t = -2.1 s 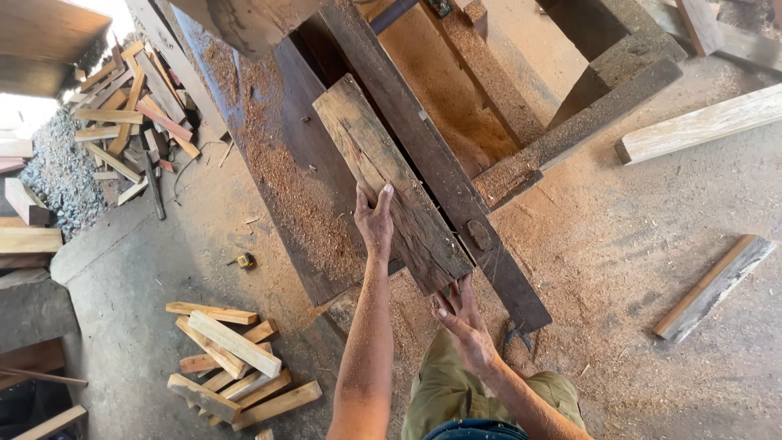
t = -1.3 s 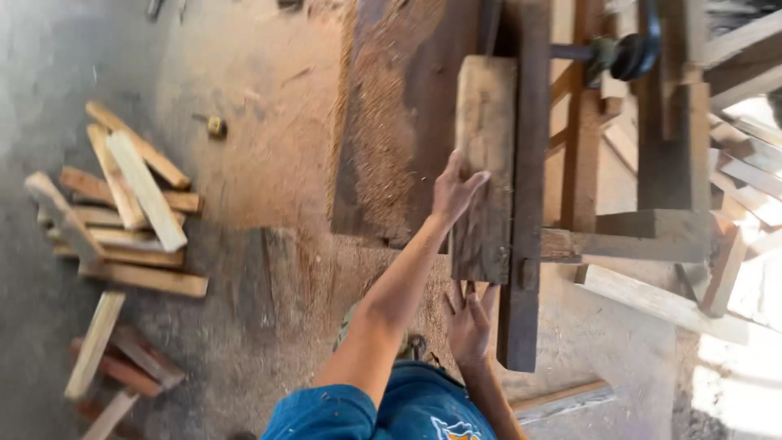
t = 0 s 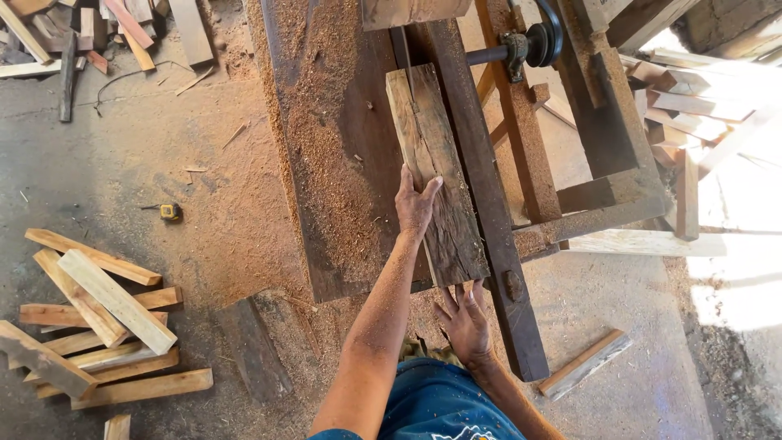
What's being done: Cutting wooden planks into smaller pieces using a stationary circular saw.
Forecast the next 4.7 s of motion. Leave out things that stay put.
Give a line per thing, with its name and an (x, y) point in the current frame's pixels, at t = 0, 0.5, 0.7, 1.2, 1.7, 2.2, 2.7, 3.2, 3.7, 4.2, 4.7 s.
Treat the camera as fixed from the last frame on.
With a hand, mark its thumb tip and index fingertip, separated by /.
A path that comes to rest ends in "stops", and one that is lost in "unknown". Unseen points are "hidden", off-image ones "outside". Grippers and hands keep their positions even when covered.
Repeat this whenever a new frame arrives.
weathered plank with reddish core: (436, 176) (434, 167) (433, 164) (430, 152) (426, 163) (422, 136) (418, 122) (419, 116) (419, 107) (421, 105) (423, 99)
left hand: (439, 178)/(407, 160) (437, 168)/(405, 150) (436, 166)/(401, 150) (434, 157)/(397, 140) (418, 231)/(401, 216) (415, 205)/(396, 191) (416, 190)/(397, 177) (415, 180)/(397, 166) (414, 171)/(396, 157) (413, 165)/(395, 154) (414, 155)/(396, 143)
right hand: (469, 295)/(479, 276) (466, 286)/(476, 266) (465, 283)/(474, 263) (465, 278)/(469, 256) (460, 285)/(456, 260) (457, 259)/(471, 229) (454, 231)/(450, 202) (452, 219)/(448, 193) (451, 210)/(447, 183) (451, 203)/(447, 177) (452, 194)/(447, 169)

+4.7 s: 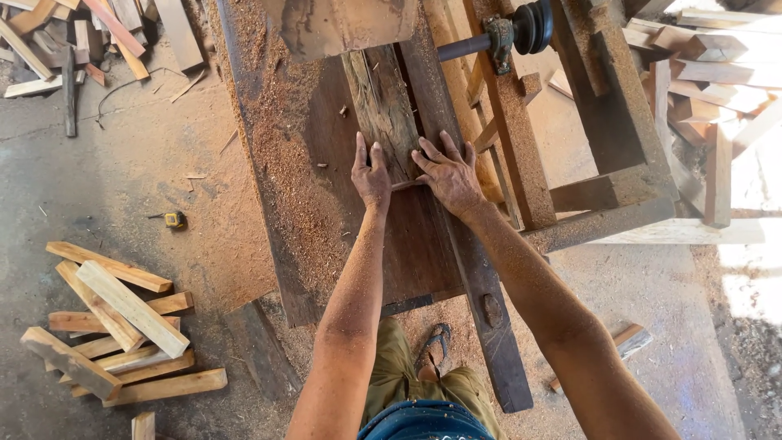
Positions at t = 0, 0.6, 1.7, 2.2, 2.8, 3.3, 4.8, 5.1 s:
weathered plank with reddish core: (378, 81) (376, 80) (379, 77) (378, 66) (315, 32) (314, 31) hidden hidden
narrow orange-brown wood piece: hidden hidden hidden hidden outside outside (741, 351) outside
left hand: (376, 142)/(357, 131) (373, 136)/(355, 125) (372, 115)/(354, 101) (369, 100)/(351, 85) (338, 111)/(319, 95) (337, 118)/(319, 103) unknown
right hand: (419, 182)/(413, 155) (416, 173)/(409, 147) (416, 150)/(409, 126) (415, 134)/(408, 110) (398, 56)/(393, 37) outside outside/(764, 415) outside

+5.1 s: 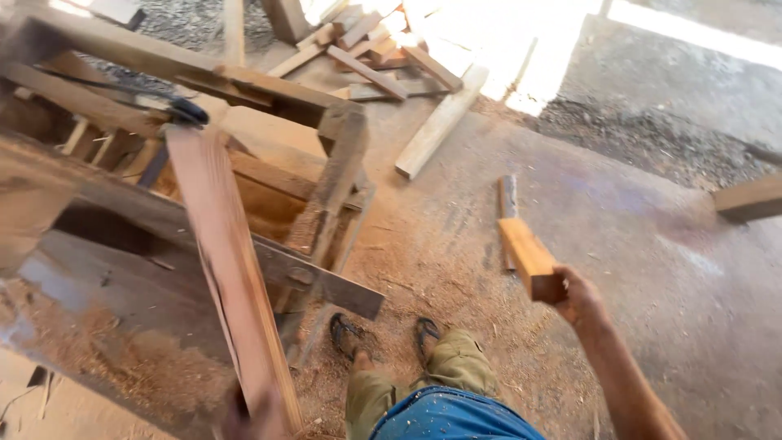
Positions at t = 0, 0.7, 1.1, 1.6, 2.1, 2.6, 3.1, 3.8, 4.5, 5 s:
weathered plank with reddish core: hidden (519, 266) (384, 255) (246, 365) (238, 378) (283, 308) (269, 307) (261, 305) (249, 305) (244, 300)
narrow orange-brown wood piece: (529, 257) (412, 101) stops
right hand: (558, 263)/(553, 268) (607, 359)/(550, 338) (510, 354)/(474, 307) (324, 412)/(310, 356) (313, 420)/(291, 373) (382, 332)/(381, 320) (372, 359)/(380, 333) (364, 358)/(367, 333) (358, 357)/(353, 327) (352, 350)/(346, 324)

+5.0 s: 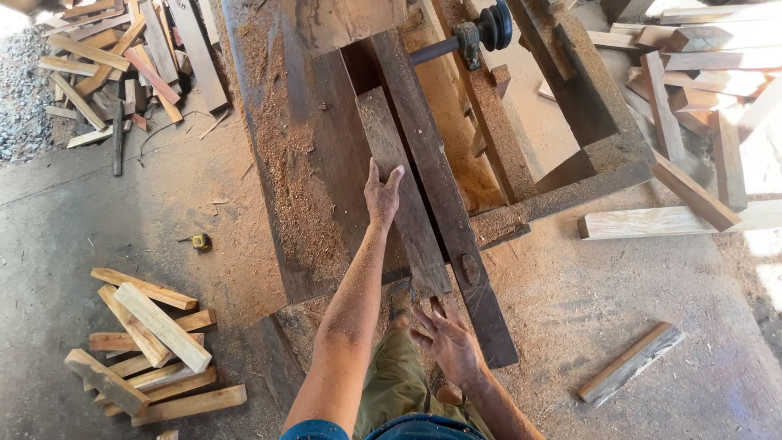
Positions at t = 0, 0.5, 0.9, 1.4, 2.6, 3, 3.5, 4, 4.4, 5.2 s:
weathered plank with reddish core: (403, 193) (402, 180) (399, 172) (392, 168) (393, 141) (390, 129) (393, 118) (388, 101) (386, 91) (377, 81)
left hand: (400, 168)/(373, 158) (398, 156)/(371, 147) (414, 194)/(384, 187) (408, 187)/(378, 180) (408, 163)/(378, 159) (406, 152)/(378, 150) (409, 155)/(385, 149) (412, 157)/(398, 150) (409, 144)/(395, 138) (369, 194)/(362, 186)
right hand: (438, 317)/(443, 289) (437, 301)/(435, 275) (432, 287)/(429, 260) (429, 279)/(425, 254) (422, 246)/(431, 227) (421, 233)/(422, 218) (444, 196)/(425, 178) (455, 179)/(426, 161) (449, 166)/(426, 147) (435, 157)/(416, 126)

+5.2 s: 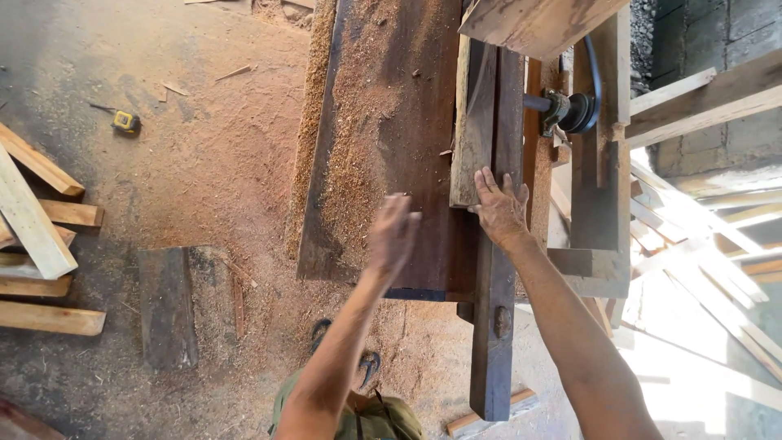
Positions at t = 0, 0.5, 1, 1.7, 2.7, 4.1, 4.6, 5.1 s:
weathered plank with reddish core: (474, 112) (475, 97) (473, 93) (478, 80) (479, 68) outside outside (717, 136)
left hand: (414, 211)/(409, 198) (346, 214)/(314, 195) stops
right hand: (478, 209)/(479, 174) (472, 195)/(477, 157) (467, 186)/(475, 147) (476, 170)/(479, 131) (467, 143)/(478, 105) outside (606, 1)/(598, 6) (694, 216)/(699, 188)

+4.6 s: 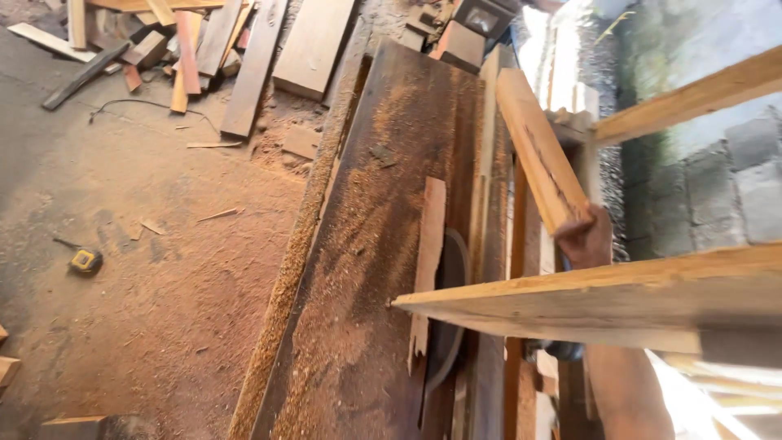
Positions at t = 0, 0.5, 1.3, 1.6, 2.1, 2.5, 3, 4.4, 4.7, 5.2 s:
weathered plank with reddish core: (542, 153) (735, 432) outside outside outside outside hidden outside stops
wide gray weathered plank: (64, 429) (64, 429) (64, 429) (64, 429) (64, 429) (64, 429) (64, 429) outside outside outside
right hand: (589, 204)/(580, 206) outside outside outside outside outside outside outside outside outside

